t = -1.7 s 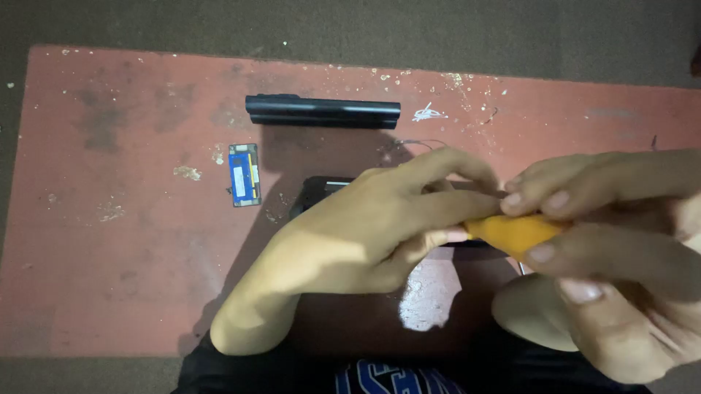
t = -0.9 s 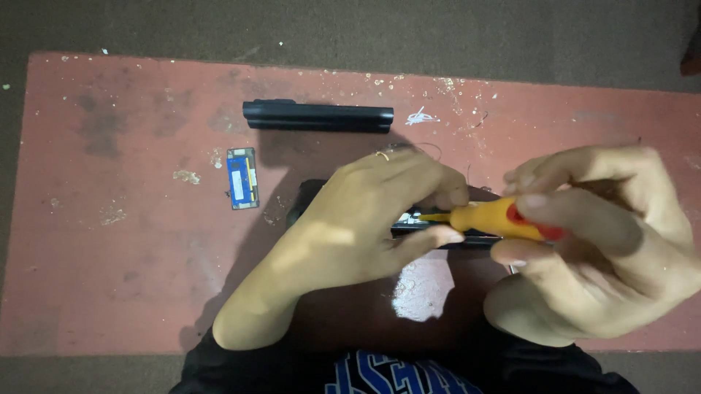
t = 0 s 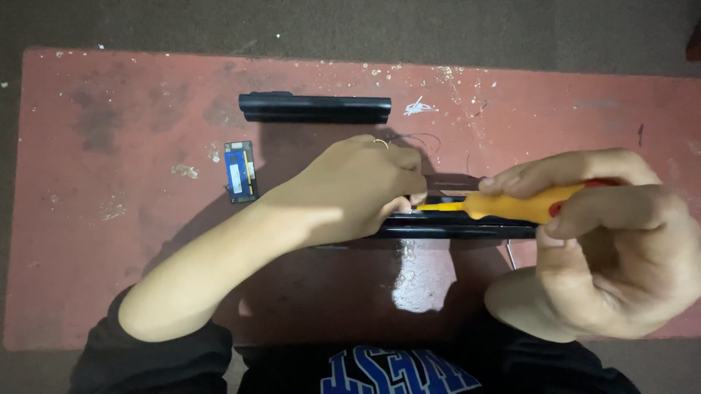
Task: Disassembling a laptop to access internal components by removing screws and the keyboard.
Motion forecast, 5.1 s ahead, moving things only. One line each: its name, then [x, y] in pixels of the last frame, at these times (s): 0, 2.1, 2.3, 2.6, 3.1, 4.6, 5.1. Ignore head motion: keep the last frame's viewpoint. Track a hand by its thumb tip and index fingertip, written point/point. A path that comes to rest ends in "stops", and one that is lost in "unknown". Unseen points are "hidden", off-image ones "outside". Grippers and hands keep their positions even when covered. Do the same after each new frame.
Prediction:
yellow screwdriver with red cap: [509, 205] hidden [502, 248] [445, 259] [410, 260] [373, 218] [356, 220]
black HP laptop: [438, 219] [436, 200] [436, 200] [436, 200] [441, 206] [415, 194] [414, 195]
left hand: [402, 197]/[409, 205] [209, 175]/[211, 165] [215, 184]/[211, 169] [310, 263]/[307, 159] [339, 252]/[329, 186] [337, 202]/[377, 197] [351, 223]/[359, 197]

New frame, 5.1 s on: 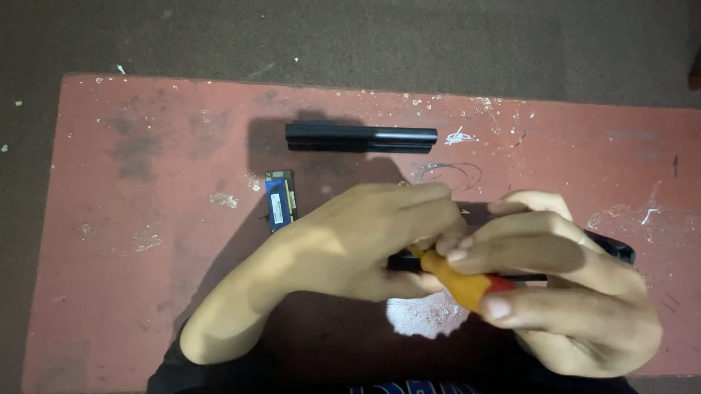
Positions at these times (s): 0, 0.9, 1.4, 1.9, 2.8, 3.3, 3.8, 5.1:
yellow screwdriver with red cap: [458, 279] [466, 273] [472, 269] [474, 264] [462, 268] [468, 267] [467, 267] [476, 263]
left hand: [441, 278]/[449, 250] [461, 293]/[458, 246] [456, 286]/[465, 247] [453, 265]/[470, 250] [452, 280]/[462, 241] [445, 270]/[462, 255] [447, 267]/[467, 245] [464, 283]/[462, 238]
right hand: [483, 306]/[480, 301] [492, 327]/[490, 312] [488, 327]/[492, 293] [520, 309]/[501, 279] [512, 313]/[495, 298] [527, 306]/[498, 282] [530, 297]/[497, 267] [485, 307]/[501, 281]

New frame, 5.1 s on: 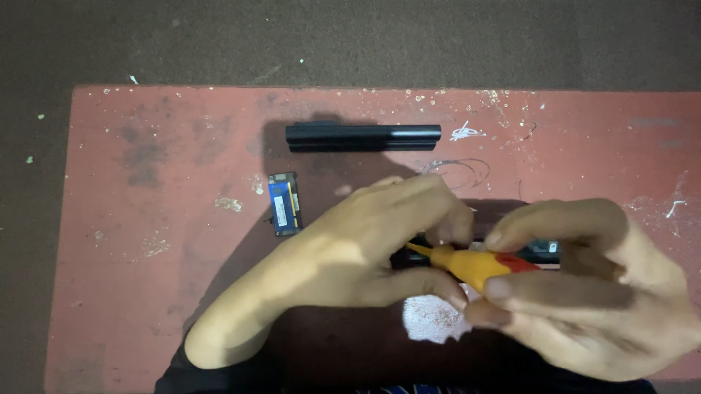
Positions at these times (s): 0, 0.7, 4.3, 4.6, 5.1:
yellow screwdriver with red cap: [475, 266] [489, 264] [677, 214] [590, 223] [567, 238]
black HP laptop: [476, 234] [468, 238] [470, 255] [450, 260] [437, 266]
left hand: [462, 287]/[460, 240] [410, 234]/[429, 233] [231, 191]/[235, 190] [329, 242]/[329, 206] [347, 224]/[360, 212]
right hand: [486, 311]/[502, 285] [539, 307]/[523, 295] [653, 209]/[659, 190] [587, 222]/[593, 188] [637, 316]/[630, 271]

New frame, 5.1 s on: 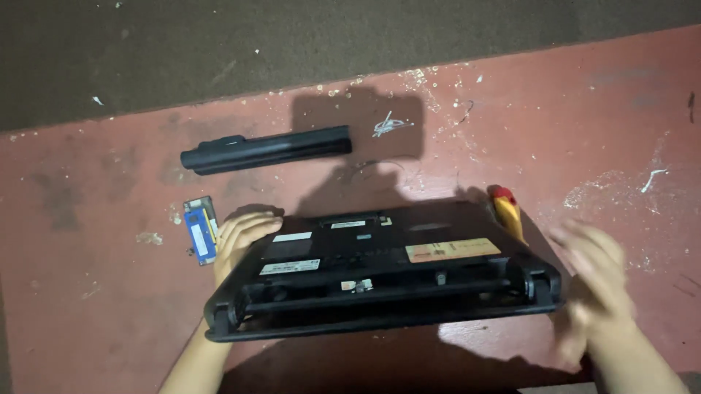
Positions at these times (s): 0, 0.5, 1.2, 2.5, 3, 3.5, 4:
black HP laptop: [378, 268] [397, 311] [374, 248] [359, 196] [345, 205] [341, 215] [341, 215]
left hand: [254, 245]/[278, 226] [270, 260]/[266, 253] [271, 254]/[254, 238] [302, 264]/[247, 221] [297, 263]/[244, 218] [298, 259]/[269, 218] [267, 245]/[238, 225]
right hand: [578, 317]/[570, 266] [543, 285]/[577, 281] [463, 219]/[444, 193] [448, 114]/[465, 156] [461, 192]/[469, 170] [429, 233]/[449, 201] [463, 255]/[477, 253]

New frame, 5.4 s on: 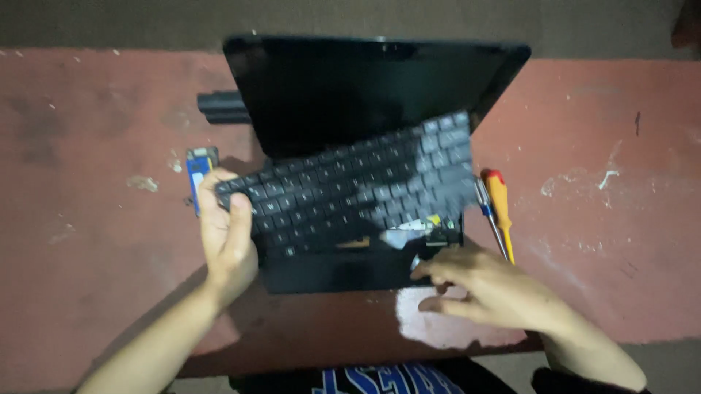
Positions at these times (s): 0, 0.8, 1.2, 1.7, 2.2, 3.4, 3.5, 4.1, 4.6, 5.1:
yellow screwdriver with red cap: [501, 210] [501, 210] [501, 210] [501, 210] [501, 210] [501, 210] [501, 210] [504, 201] [578, 199] [507, 142]
black laptop keyboard with silver back: [350, 188] [468, 256] [461, 246] [668, 164] [550, 177] [521, 203] stops
left hand: [240, 198]/[235, 180] [347, 289]/[345, 260] [378, 315]/[385, 268] [419, 346]/[434, 295] [423, 374]/[436, 362] [389, 296]/[422, 282] [388, 280]/[417, 261] [399, 281]/[409, 258] [436, 232]/[436, 185] [429, 214]/[439, 175]
right hand: [424, 308]/[417, 280] [429, 279]/[463, 210] [464, 313]/[448, 250] [633, 174]/outside [517, 170]/[587, 140] [514, 201]/[546, 176] [514, 202]/[541, 175] [474, 205]/[491, 160] [529, 205]/[544, 147] [485, 198]/[503, 180]

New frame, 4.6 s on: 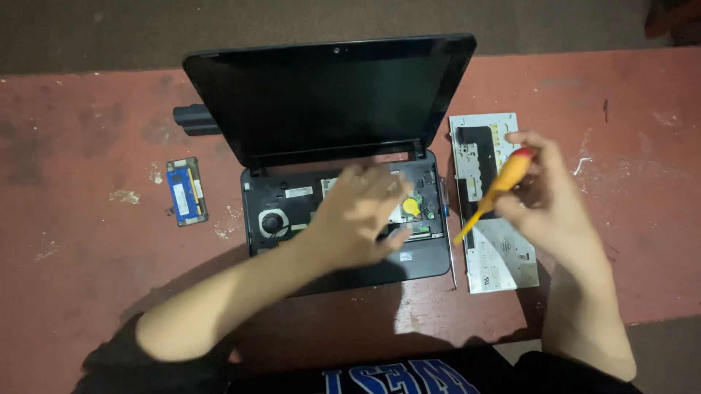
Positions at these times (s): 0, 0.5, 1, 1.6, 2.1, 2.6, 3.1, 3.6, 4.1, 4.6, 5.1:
yellow screwdriver with red cap: [498, 188] [452, 193] [426, 175] [431, 185] [428, 191] [429, 186] [451, 184] [447, 176] [447, 178] [444, 187] [447, 187]
left hand: [412, 233]/[408, 188] [406, 217]/[412, 178] [403, 216]/[406, 178] [255, 160]/[273, 140] [392, 205]/[407, 173] [437, 197]/[437, 173] [432, 198]/[429, 200] [443, 197]/[441, 175] [442, 205]/[444, 170] [451, 213]/[438, 183] [448, 204]/[437, 181]
right hand: [497, 202]/[506, 145] [452, 197]/[465, 178] [415, 181]/[412, 169] [449, 197]/[435, 174] [434, 193]/[425, 168] [437, 190]/[421, 163] [475, 185]/[464, 164] [464, 188]/[473, 161] [452, 192]/[475, 159] [445, 208]/[464, 167] [438, 200]/[459, 164]

